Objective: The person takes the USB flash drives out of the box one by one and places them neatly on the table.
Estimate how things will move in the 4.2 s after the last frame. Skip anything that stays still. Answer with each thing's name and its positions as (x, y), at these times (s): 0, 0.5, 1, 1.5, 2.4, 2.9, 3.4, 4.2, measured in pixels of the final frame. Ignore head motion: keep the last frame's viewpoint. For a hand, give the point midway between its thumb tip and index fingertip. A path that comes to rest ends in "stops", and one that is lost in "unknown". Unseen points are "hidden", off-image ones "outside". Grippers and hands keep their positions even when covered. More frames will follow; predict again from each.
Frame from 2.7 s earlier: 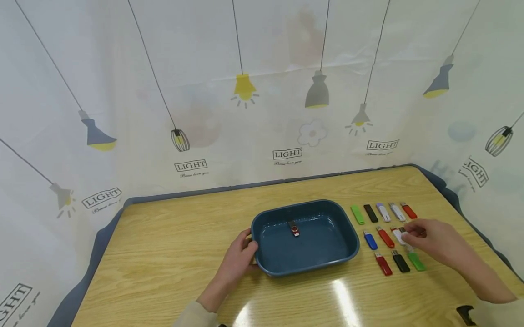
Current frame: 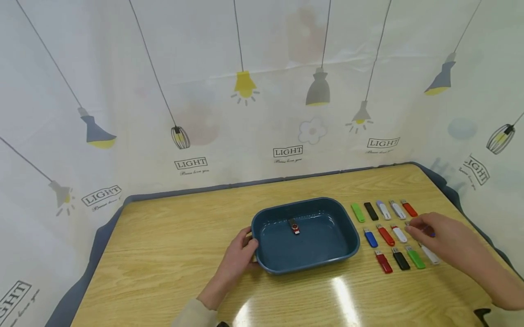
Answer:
right hand: (400, 227) (349, 215) (301, 215) (290, 229) (292, 229) (287, 234) (288, 234) (298, 230)

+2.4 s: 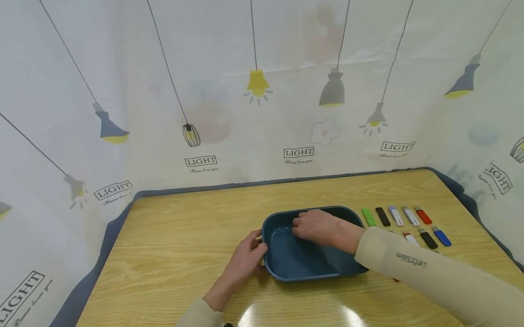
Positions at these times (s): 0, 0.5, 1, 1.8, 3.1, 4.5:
right hand: (300, 231) (296, 236) (296, 237) (307, 233) (368, 224) unknown

